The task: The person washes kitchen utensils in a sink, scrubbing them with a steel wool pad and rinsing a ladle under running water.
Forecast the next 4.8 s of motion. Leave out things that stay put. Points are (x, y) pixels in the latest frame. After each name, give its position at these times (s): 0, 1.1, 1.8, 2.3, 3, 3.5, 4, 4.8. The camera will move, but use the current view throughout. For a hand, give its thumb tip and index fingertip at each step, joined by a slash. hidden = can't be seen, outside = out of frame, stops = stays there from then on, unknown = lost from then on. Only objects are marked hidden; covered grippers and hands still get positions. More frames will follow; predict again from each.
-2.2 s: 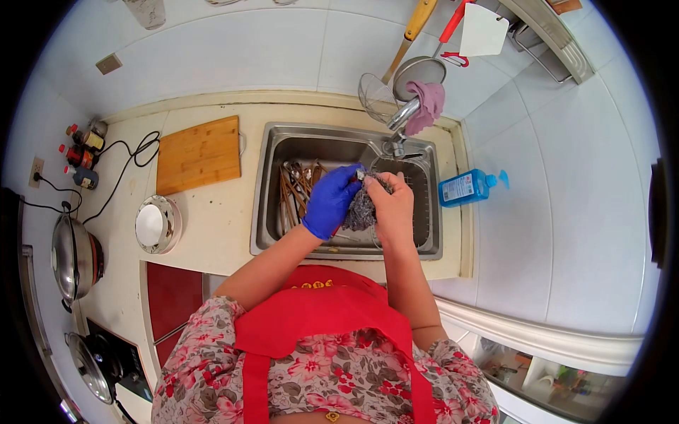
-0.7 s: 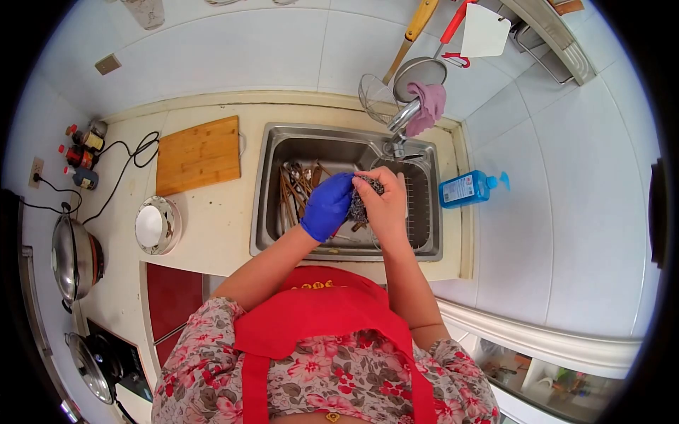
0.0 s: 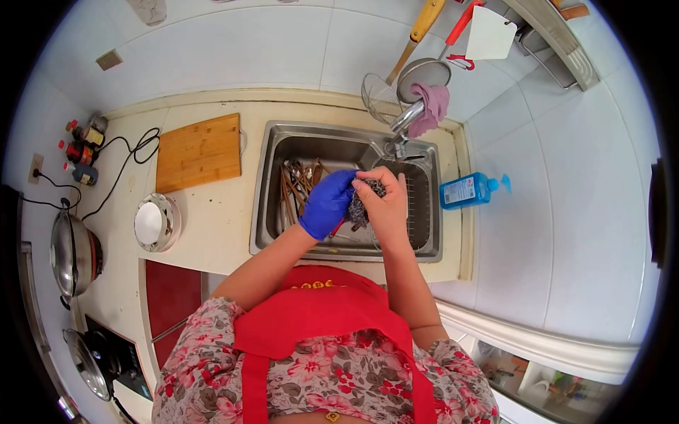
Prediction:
left hand: (351, 189)/(357, 174) (352, 194)/(360, 182) (352, 194)/(359, 177) (355, 189)/(352, 173) (356, 191)/(358, 180) (353, 198)/(354, 187) stops
right hand: (358, 179)/(361, 177) (365, 184)/(370, 184) (364, 185)/(371, 183) (374, 179)/(375, 176) (380, 179)/(381, 175) (364, 190)/(366, 185) (359, 196)/(361, 190) (371, 187)/(372, 180)

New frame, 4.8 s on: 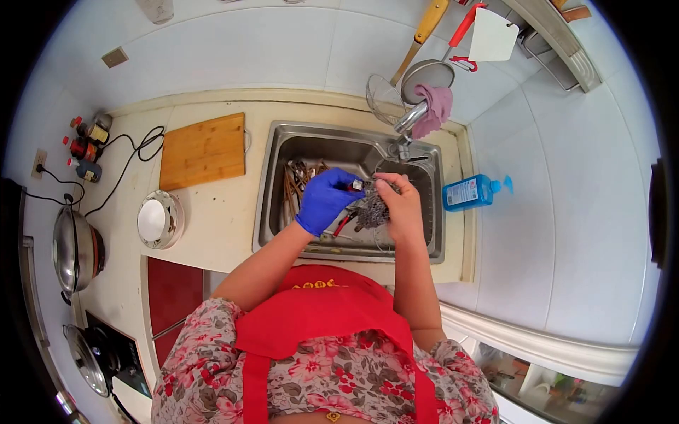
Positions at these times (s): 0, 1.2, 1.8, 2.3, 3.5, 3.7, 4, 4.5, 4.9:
steel wool scouring pad: (372, 208) (377, 204) (346, 227) (339, 219) (357, 193) (371, 189) (363, 190) (370, 192) (378, 207)
red-handled steel ladle: (353, 194) (355, 197) (341, 181) (335, 194) (314, 212) (316, 207) (317, 209) (321, 205) (332, 200)
left hand: (358, 193)/(353, 184) (359, 192)/(366, 175) (314, 153)/(314, 149) (313, 180)/(311, 167) (349, 200)/(346, 201) (352, 200)/(350, 200) (352, 201)/(348, 202) (352, 196)/(354, 199) (347, 191)/(352, 198)
right hand: (375, 186)/(376, 179) (384, 187)/(387, 181) (343, 198)/(339, 195) (342, 195)/(336, 195) (353, 179)/(358, 177) (372, 167)/(375, 169) (363, 171)/(367, 171) (370, 167)/(369, 165) (389, 169)/(379, 170)

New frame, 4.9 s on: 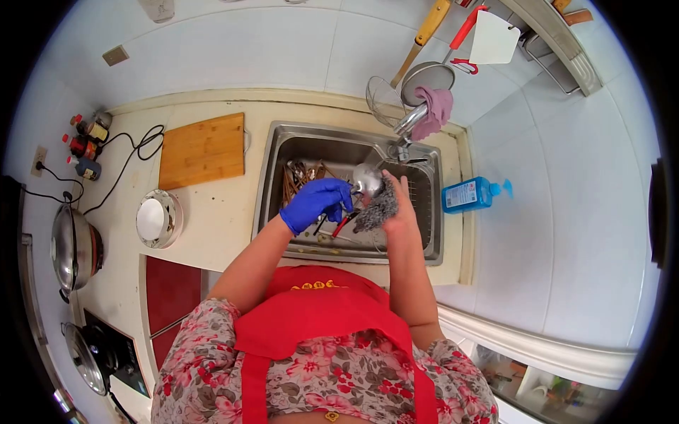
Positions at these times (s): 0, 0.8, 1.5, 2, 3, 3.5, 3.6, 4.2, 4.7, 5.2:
steel wool scouring pad: (377, 209) (370, 182) (357, 188) (362, 187) (369, 199) (360, 192) (357, 194) (352, 200) (356, 196) (360, 192)
right hand: (388, 171)/(378, 172) (375, 177)/(381, 169) (365, 182)/(366, 173) (371, 175)/(371, 166) (380, 177)/(379, 175) (363, 181)/(366, 175) (363, 183)/(365, 177) (355, 191)/(358, 185) (366, 182)/(370, 179) (367, 180)/(370, 179)

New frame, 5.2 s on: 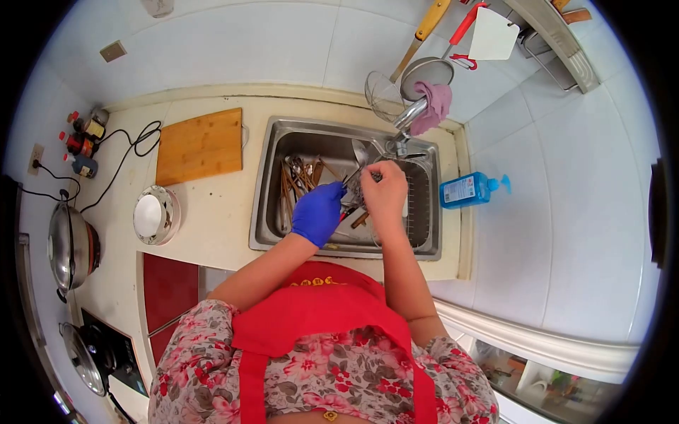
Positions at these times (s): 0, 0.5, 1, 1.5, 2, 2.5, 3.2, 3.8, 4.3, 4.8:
steel wool scouring pad: (361, 185) (359, 182) (388, 182) (367, 174) (364, 179) (380, 184) (355, 183) (357, 196) (372, 180) (364, 186)
left hand: (340, 195)/(343, 186) (338, 194)/(341, 186) (349, 193)/(355, 196) (345, 194)/(347, 200) (346, 197)/(346, 200) (343, 196)/(349, 195) (340, 202)/(343, 196) (345, 193)/(345, 193) (348, 192)/(349, 198) (343, 200)/(343, 202)
right hand: (367, 173)/(371, 172) (368, 168)/(373, 168) (399, 162)/(402, 163) (368, 174)/(374, 161) (368, 175)/(372, 168) (381, 177)/(387, 171) (364, 170)/(368, 167) (366, 171)/(370, 169) (397, 166)/(390, 164) (361, 172)/(364, 171)

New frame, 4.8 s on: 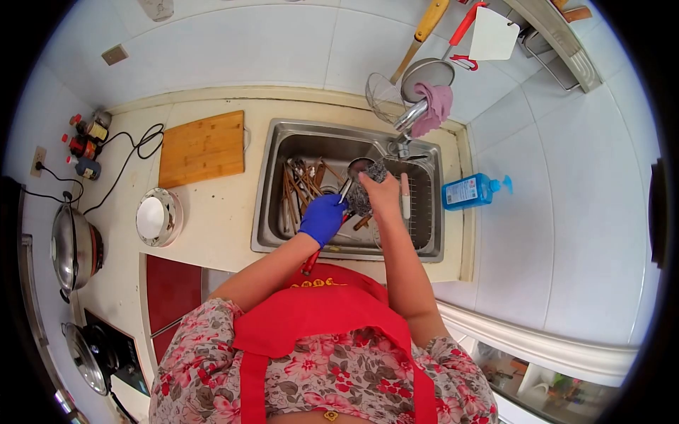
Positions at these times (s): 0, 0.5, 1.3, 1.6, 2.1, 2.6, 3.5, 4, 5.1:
steel wool scouring pad: (365, 189) (354, 194) (356, 192) (351, 189) (348, 190) (337, 206) (328, 206) (306, 204) (370, 195)
red-handled steel ladle: (334, 211) (330, 217) (323, 214) (327, 214) (322, 225) (319, 239) (302, 219) (288, 224) (332, 214)
left hand: (344, 202)/(344, 204) (335, 217)/(332, 217) (337, 204)/(332, 210) (326, 210)/(326, 212) (334, 217)/(331, 222) (326, 225)/(332, 232) (309, 214)/(307, 222) (293, 222)/(290, 225) (347, 215)/(344, 219)
right hand: (361, 174)/(364, 174) (361, 187)/(358, 183) (351, 179)/(358, 175) (355, 186)/(356, 179) (343, 182)/(349, 174) (333, 190)/(333, 189) (327, 185)/(331, 182) (312, 203)/(308, 200) (369, 200)/(380, 187)

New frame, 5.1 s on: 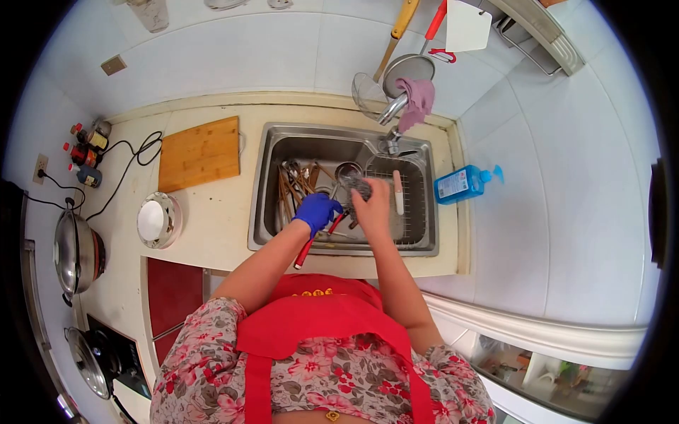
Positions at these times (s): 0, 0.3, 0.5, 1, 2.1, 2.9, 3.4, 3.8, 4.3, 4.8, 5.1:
steel wool scouring pad: (358, 188) (340, 182) (311, 183) (199, 248) outside outside outside outside outside outside (158, 371)
red-handled steel ladle: (324, 209) (323, 212) (307, 220) (227, 290) outside outside outside outside outside outside (184, 382)
left hand: (337, 209)/(335, 214) (331, 204)/(327, 209) (314, 212)/(312, 217) (224, 280)/(234, 279) outside outside outside outside outside outside/(209, 423) (172, 374)/(176, 374)
right hand: (357, 193)/(367, 180) (343, 185)/(341, 176) (318, 185)/(314, 179) (209, 251)/(202, 247) outside outside outside outside outside outside (161, 367)/(155, 370)

